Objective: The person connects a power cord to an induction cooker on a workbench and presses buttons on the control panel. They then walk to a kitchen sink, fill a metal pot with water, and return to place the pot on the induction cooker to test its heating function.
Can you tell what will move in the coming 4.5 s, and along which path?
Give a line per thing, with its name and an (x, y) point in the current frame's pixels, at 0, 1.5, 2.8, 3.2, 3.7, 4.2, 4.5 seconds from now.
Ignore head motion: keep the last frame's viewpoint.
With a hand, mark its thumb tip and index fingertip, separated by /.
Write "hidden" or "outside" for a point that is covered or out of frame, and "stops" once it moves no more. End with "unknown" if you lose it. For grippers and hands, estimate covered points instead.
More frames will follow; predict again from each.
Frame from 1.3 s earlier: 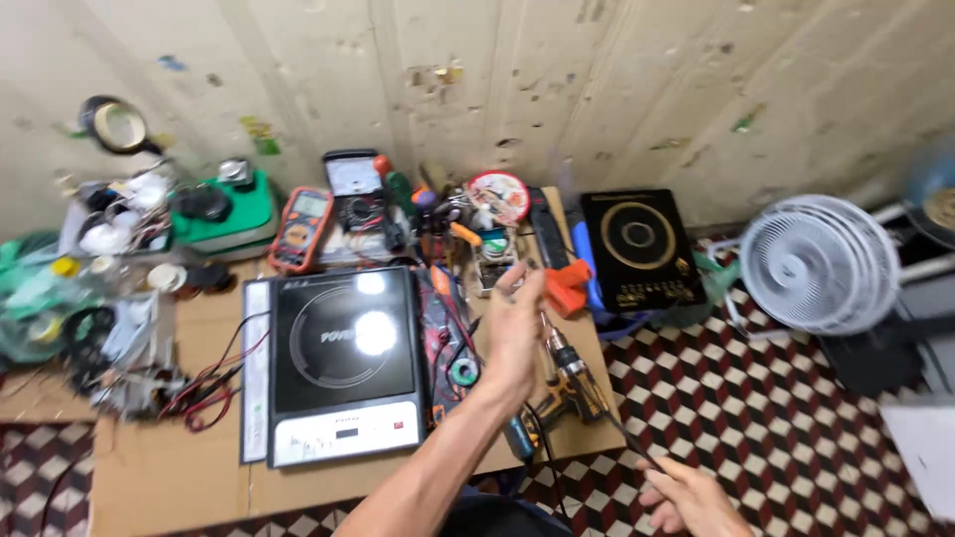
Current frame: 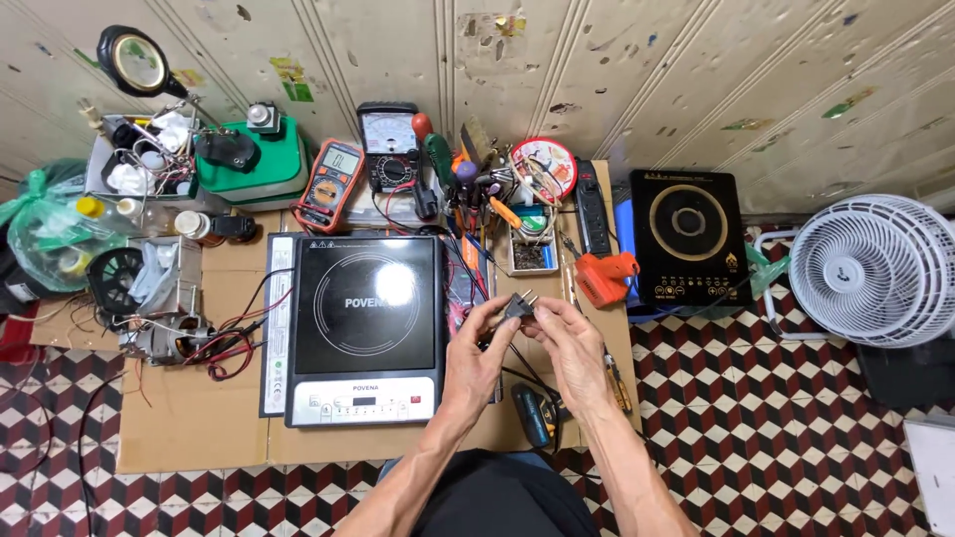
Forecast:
black power cord with plug: (518, 307) (231, 328) (254, 318) (295, 323) (325, 327) (432, 325) (431, 322)
red and black multimeter probes: (483, 314) (483, 314) (485, 306) (477, 331) (481, 341) (462, 319) (469, 321)
left hand: (513, 324)/(508, 299) (211, 332)/(243, 317) (245, 320)/(255, 309) (285, 324)/(294, 313) (319, 327)/(333, 313) (450, 315)/(459, 331) (449, 327)/(454, 324)
right hand: (543, 313)/(534, 303) (434, 352)/(440, 350) (453, 307)/(475, 298) (452, 353)/(471, 351) (466, 370)/(473, 369) (450, 346)/(454, 335) (465, 372)/(462, 368)

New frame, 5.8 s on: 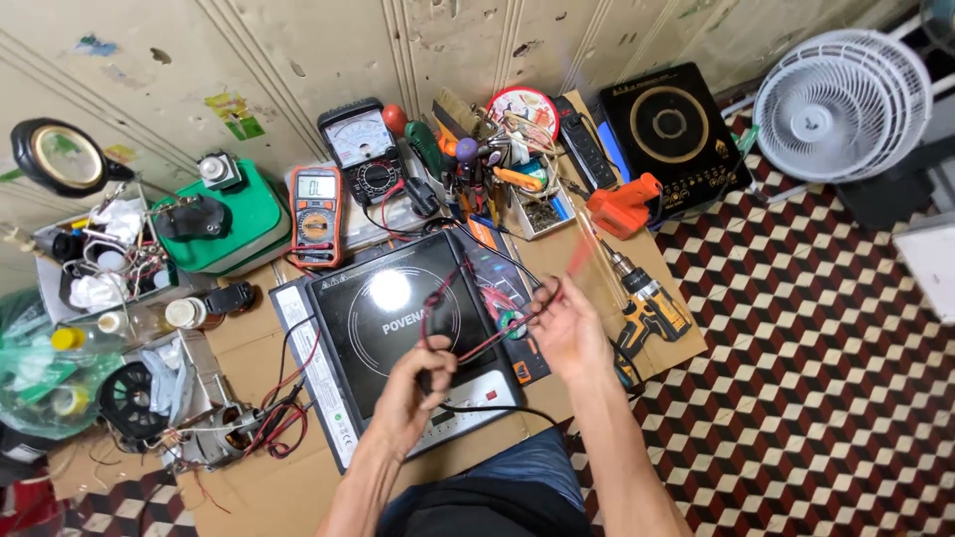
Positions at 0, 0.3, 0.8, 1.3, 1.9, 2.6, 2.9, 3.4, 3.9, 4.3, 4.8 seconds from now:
black power cord with plug: (425, 379) (394, 364) (390, 381) (359, 387) (356, 394) (362, 387) (362, 383) (371, 380) (382, 380) (394, 378) (396, 380)
red and black multimeter probes: (564, 277) (595, 269) (488, 301) (442, 355) (438, 366) (439, 365) (440, 360) (400, 369) (387, 367) (402, 365) (402, 365)
left hand: (442, 365)/(450, 346) (414, 357)/(399, 348) (375, 370)/(392, 358) (340, 390)/(359, 367) (334, 390)/(356, 364) (346, 379)/(364, 369) (348, 374)/(365, 368) (358, 372)/(373, 364) (371, 366)/(384, 357) (382, 365)/(390, 358) (384, 367)/(392, 361)
right hand: (565, 279)/(547, 283) (588, 273)/(570, 270) (480, 319)/(468, 321) (440, 369)/(428, 363) (450, 365)/(443, 386) (453, 368)/(447, 388) (452, 361)/(444, 377) (402, 365)/(412, 337) (387, 363)/(404, 353) (393, 363)/(410, 345) (397, 365)/(415, 345)

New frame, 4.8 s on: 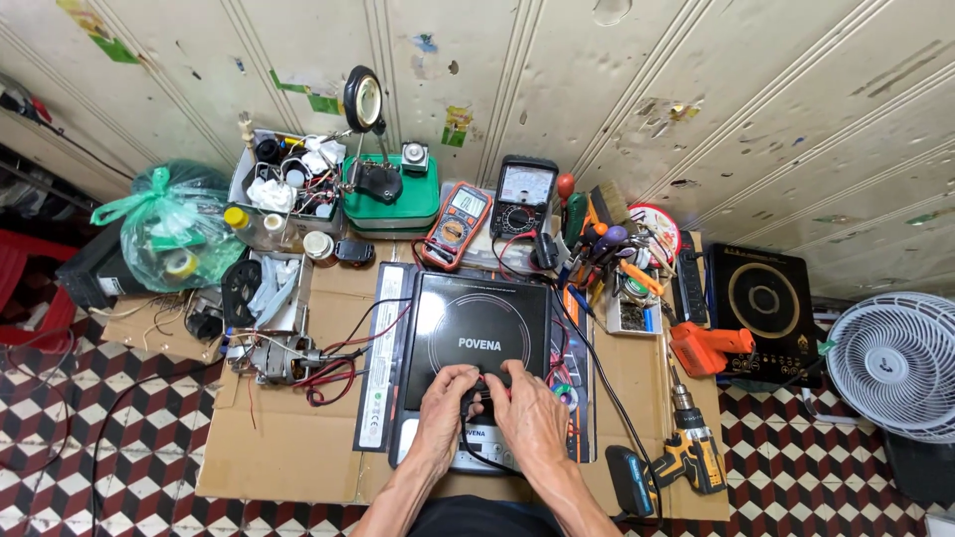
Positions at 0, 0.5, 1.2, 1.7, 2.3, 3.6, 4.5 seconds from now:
red and black multimeter probes: (492, 380) (493, 382) (499, 394) (497, 388) (496, 388) (498, 400) (665, 392)
right hand: (491, 378)/(509, 369) (493, 382)/(509, 373) (512, 385)/(517, 382) (497, 397)/(499, 375) (495, 395)/(497, 377) (492, 408)/(508, 382) (669, 380)/(653, 385)

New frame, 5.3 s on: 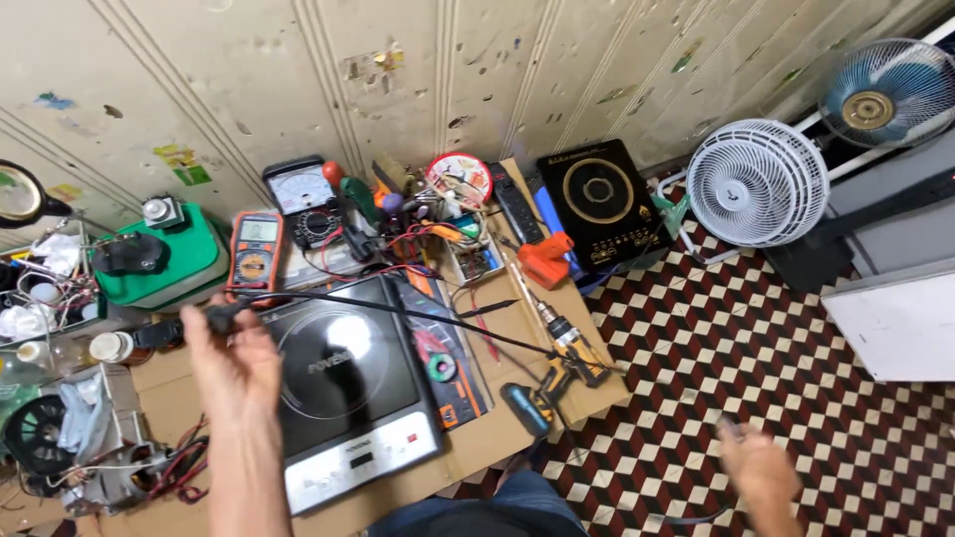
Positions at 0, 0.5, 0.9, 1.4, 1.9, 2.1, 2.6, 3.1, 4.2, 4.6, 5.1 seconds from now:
black power cord with plug: (222, 316) (423, 375) (562, 313) (647, 279) (607, 236) (571, 214) (545, 213) (543, 213) (543, 217) (542, 215) (532, 219)
orange soldering gun: (545, 260) (545, 260) (545, 260) (543, 259) (522, 285) (524, 278) (536, 266) stops
left hand: (194, 313)/(221, 303) (398, 370)/(417, 367) (542, 301)/(552, 300) (556, 251)/(545, 251) (515, 292)/(500, 288) (515, 276)/(494, 274) (553, 261)/(530, 259) (558, 253)/(531, 254) stops
right hand: (722, 423)/(734, 429) (718, 263)/(741, 238) (581, 326)/(569, 304) (653, 288)/(649, 273) (613, 242)/(608, 234) (575, 220)/(573, 214) (544, 218)/(542, 212) (543, 219)/(540, 214) (541, 223)/(540, 217) (539, 223)/(540, 216) (533, 226)/(531, 218)

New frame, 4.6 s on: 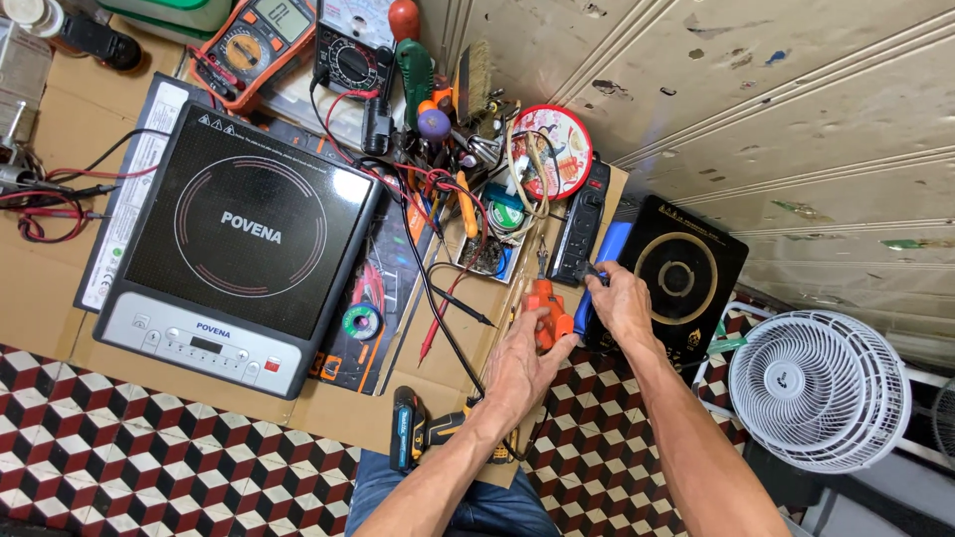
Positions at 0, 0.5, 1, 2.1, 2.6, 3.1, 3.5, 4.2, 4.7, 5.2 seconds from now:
black power cord with plug: (598, 274) (586, 266) (580, 264) stops
left hand: (574, 342)/(543, 309) (574, 342)/(542, 308) (579, 340)/(545, 301) (440, 383)/(448, 367) (330, 418)/(338, 426) (131, 446)/(142, 418) (72, 400)/(79, 364) (55, 398)/(61, 380) (63, 401)/(65, 382) (60, 403)/(67, 392)
right hand: (588, 277)/(597, 269) (580, 272)/(587, 261) (573, 272)/(584, 267) (586, 344)/(604, 329) (463, 440)/(479, 408) (355, 512)/(387, 476) (172, 469)/(191, 442) (241, 432)/(260, 402) (171, 391)/(171, 370) (232, 434)/(238, 423)

